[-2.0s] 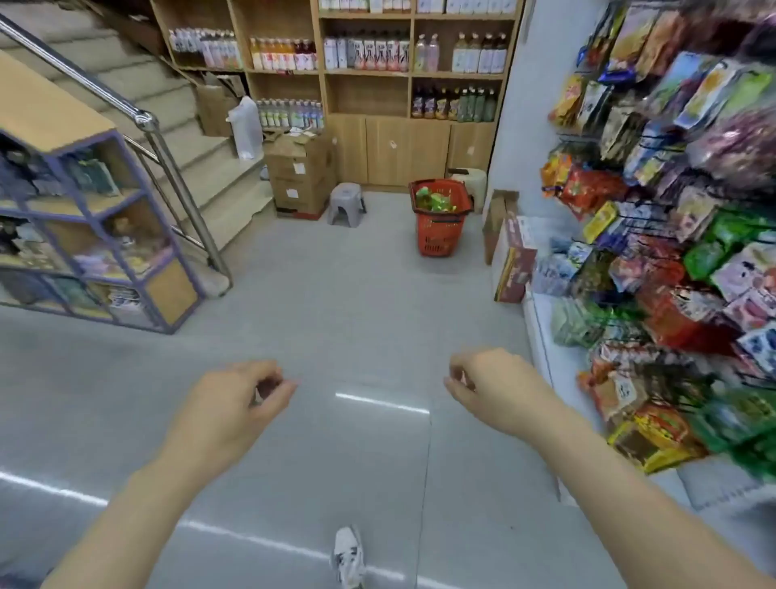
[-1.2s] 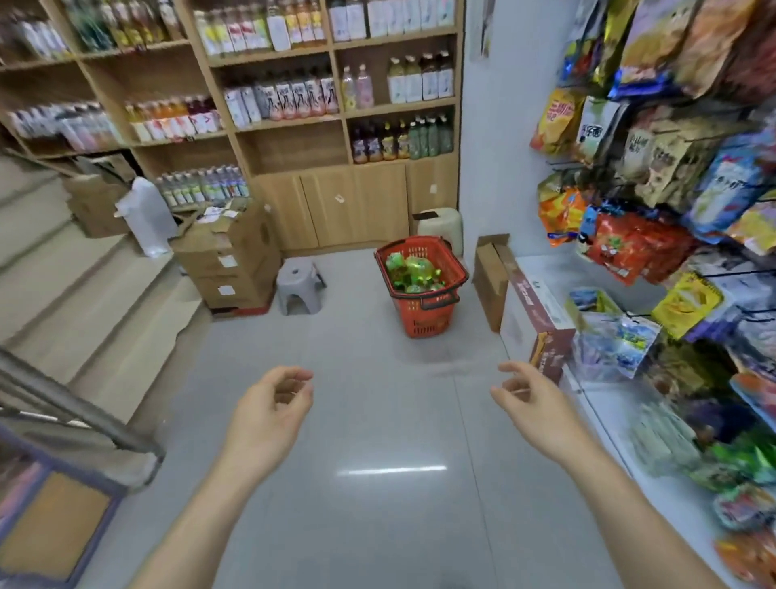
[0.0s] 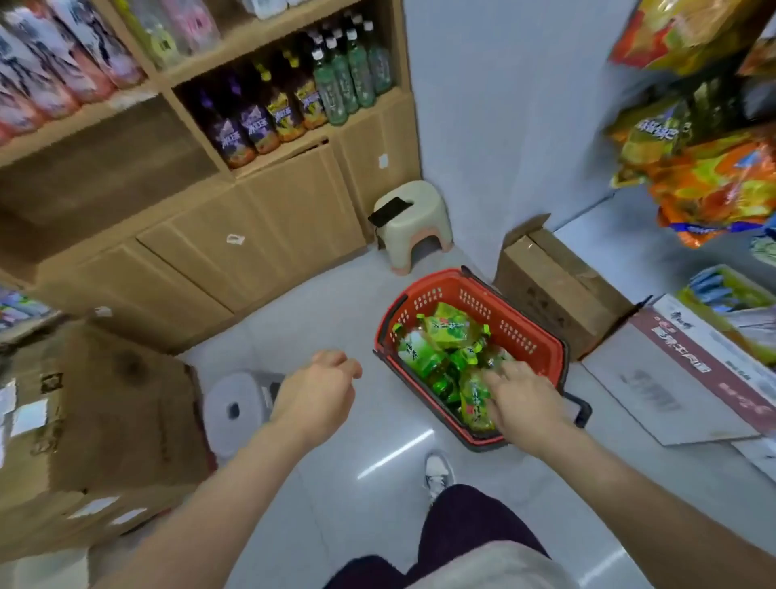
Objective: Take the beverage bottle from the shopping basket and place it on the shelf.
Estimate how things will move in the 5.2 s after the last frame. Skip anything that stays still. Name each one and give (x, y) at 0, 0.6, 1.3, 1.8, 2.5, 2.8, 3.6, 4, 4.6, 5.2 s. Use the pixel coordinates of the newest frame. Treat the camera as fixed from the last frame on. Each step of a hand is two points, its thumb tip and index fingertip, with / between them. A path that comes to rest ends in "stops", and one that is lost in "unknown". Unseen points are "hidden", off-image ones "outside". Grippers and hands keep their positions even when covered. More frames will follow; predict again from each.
red shopping basket: (470, 358) (470, 358) (466, 355) (421, 332) (361, 297) (341, 284) (304, 268) stops
large green tea bottle with green and white label: (418, 351) (418, 351) (418, 351) (386, 328) (335, 290) (318, 280) (308, 277) (291, 240) (170, 188) (151, 170)
left hand: (341, 375)/(357, 364) (374, 280)/(393, 284) (386, 312)/(391, 316) (362, 297)/(366, 290) (326, 272)/(336, 247) (303, 259)/(310, 232) (299, 263)/(307, 256) (270, 220)/(278, 214) (172, 188)/(150, 166) (188, 199)/(182, 183)
right hand: (490, 398)/(481, 373) (404, 302)/(427, 293) (364, 334)/(387, 322) (354, 313)/(382, 300) (305, 288)/(330, 274) (302, 277)/(316, 264) (288, 264)/(314, 268) (275, 228)/(287, 240) (196, 213)/(194, 197) (237, 217)/(236, 208)

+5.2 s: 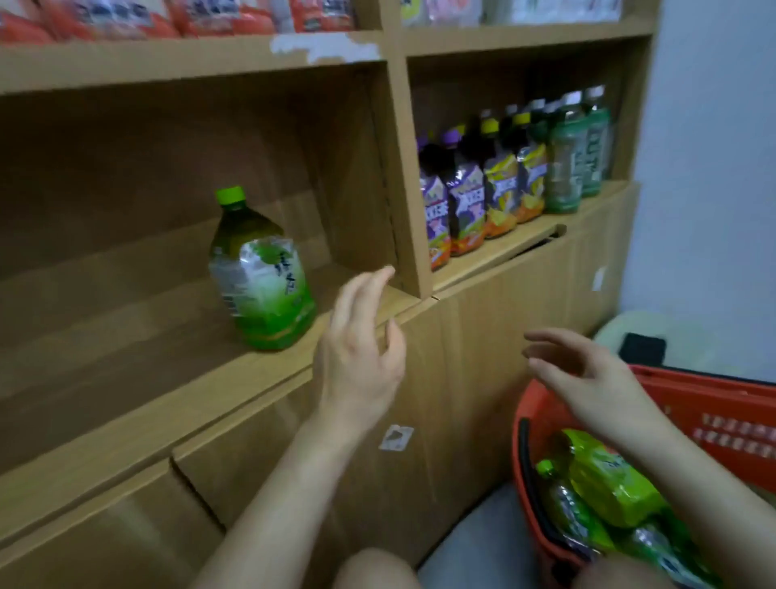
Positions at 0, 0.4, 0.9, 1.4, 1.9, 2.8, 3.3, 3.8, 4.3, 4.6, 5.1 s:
yellow-green plum tea bottle: (612, 480) (612, 480) (639, 475) (631, 456) (475, 357) (128, 350) (37, 362) (30, 360) stops
yellow-green plum tea bottle: outside outside outside outside (684, 360) (229, 318) (180, 327) stops
slim green tea bottle: (711, 532) (711, 532) (711, 532) (711, 532) (711, 532) (711, 532) (711, 532) (711, 532) (711, 532) (707, 519) (710, 493)
left hand: (392, 317)/(389, 269) (642, 460)/(617, 414) (671, 508)/(621, 427) (666, 479)/(604, 400) (530, 392)/(412, 297) (200, 381)/(26, 327) (125, 377)/outside (148, 367)/(115, 320) (585, 409)/(593, 410) (660, 483)/(659, 445) (692, 571)/(633, 533)
right hand: (524, 365)/(516, 339) (707, 475)/(743, 444) (733, 547)/(746, 502) outside (609, 312)/(641, 253) (165, 337)/(240, 223) (169, 367)/(188, 288) (285, 334)/(282, 301) (731, 463)/(736, 453) (680, 510)/(720, 479) (699, 478)/(713, 474)

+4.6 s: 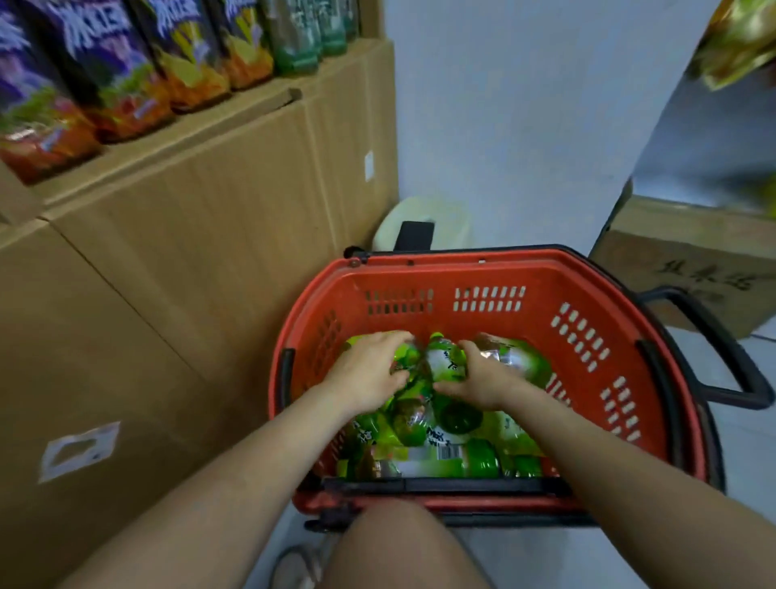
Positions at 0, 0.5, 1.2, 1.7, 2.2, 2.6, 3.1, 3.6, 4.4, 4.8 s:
slim green tea bottle: (422, 423) (432, 421) (39, 321) hidden hidden hidden hidden hidden hidden hidden
slim green tea bottle: (451, 383) (451, 361) (286, 294) hidden hidden hidden hidden hidden hidden outside
left hand: (410, 371)/(410, 332) (441, 434)/(403, 415) (122, 387)/(90, 188) unknown
right hand: (430, 385)/(461, 342) (441, 352)/(456, 340) (255, 361)/(276, 243) unknown

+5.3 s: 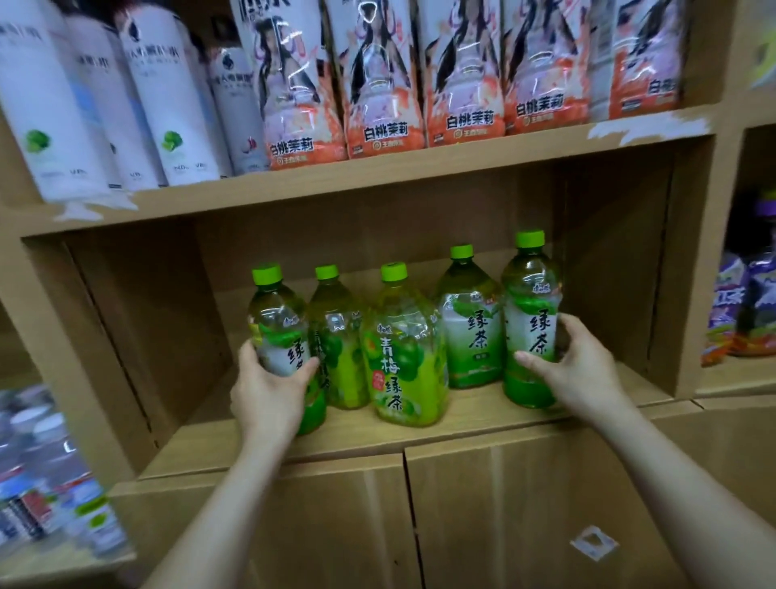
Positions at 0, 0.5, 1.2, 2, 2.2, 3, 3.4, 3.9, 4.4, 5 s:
yellow-green plum tea bottle: (337, 340) (337, 340) (337, 340) (337, 340) (337, 340) (337, 340) (337, 340) (337, 340) (335, 338) (267, 355)
yellow-green plum tea bottle: (404, 350) (404, 350) (404, 350) (404, 350) (404, 350) (404, 350) (404, 350) (404, 350) (395, 341) (347, 358)
slim green tea bottle: (286, 352) (545, 319) (501, 306) (512, 284) (512, 279) (508, 269) stops
slim green tea bottle: (531, 322) (598, 319) (589, 303) (555, 278) (552, 271) (543, 266) stops
left hand: (319, 360)/(277, 350) (589, 351)/(526, 297) (534, 318)/(479, 299) (529, 311)/(500, 294) (529, 306)/(500, 288) (520, 311)/(518, 281) (534, 275)/(538, 247) (387, 324)/(411, 293) (361, 354)/(299, 311) (305, 370)/(231, 316)
right hand: (515, 358)/(545, 316) (581, 354)/(616, 313) (576, 330)/(613, 302) (563, 296)/(572, 276) (559, 302)/(563, 278) (543, 315)/(547, 282) (578, 293)/(576, 257) (448, 344)/(479, 269) (355, 348)/(424, 290) (322, 369)/(367, 293)

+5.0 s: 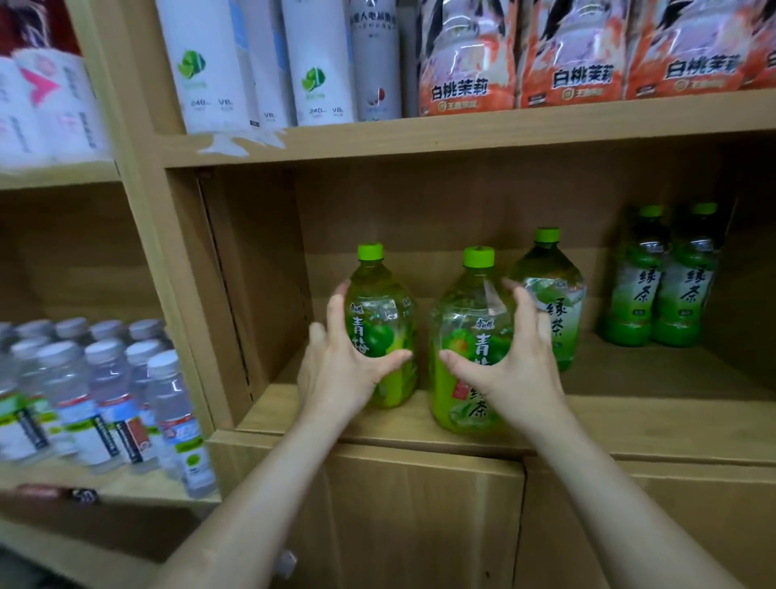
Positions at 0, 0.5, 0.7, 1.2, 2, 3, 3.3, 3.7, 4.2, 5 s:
large green tea bottle with green and white label: (548, 301) (548, 301) (539, 306) (548, 334) (283, 349) (279, 355) (279, 355) (279, 355) (279, 355) (324, 320)
yellow-green plum tea bottle: (377, 328) (356, 316) (356, 316) (356, 316) (356, 316) (420, 303) (433, 294) (436, 286) stops
yellow-green plum tea bottle: (477, 346) (451, 333) (451, 333) (451, 333) (451, 333) (493, 304) (495, 292) (495, 287) stops
left hand: (414, 351)/(342, 280) (453, 356)/(413, 270) (473, 362)/(449, 274) (466, 369)/(468, 266) (258, 372)/(236, 294) (454, 319)/(432, 254) (464, 302)/(430, 242) (449, 299)/(423, 251) (430, 315)/(436, 271) (324, 338)/(320, 276)
right hand: (440, 354)/(500, 276) (518, 286)/(605, 244) (502, 302)/(563, 250) (497, 319)/(579, 218) (241, 354)/(302, 273) (460, 317)/(516, 256) (469, 302)/(516, 251) (501, 304)/(517, 261) (464, 305)/(480, 258) (340, 334)/(359, 305)

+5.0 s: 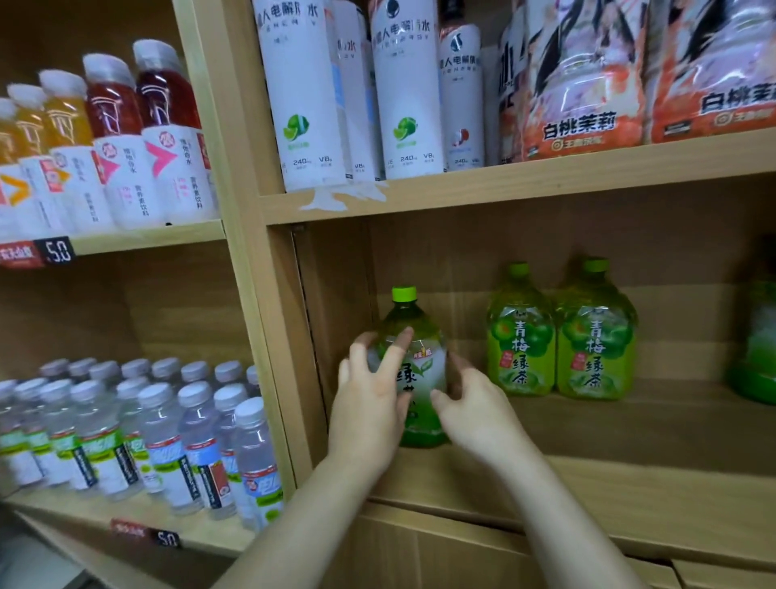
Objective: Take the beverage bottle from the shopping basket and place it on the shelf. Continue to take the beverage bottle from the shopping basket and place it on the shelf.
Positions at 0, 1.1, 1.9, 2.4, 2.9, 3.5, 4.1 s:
large green tea bottle with green and white label: (409, 370) (397, 330) (429, 365) hidden hidden hidden hidden
left hand: (410, 391)/(406, 325) (407, 375)/(404, 336) unknown
right hand: (429, 388)/(444, 354) (445, 367)/(440, 324) unknown

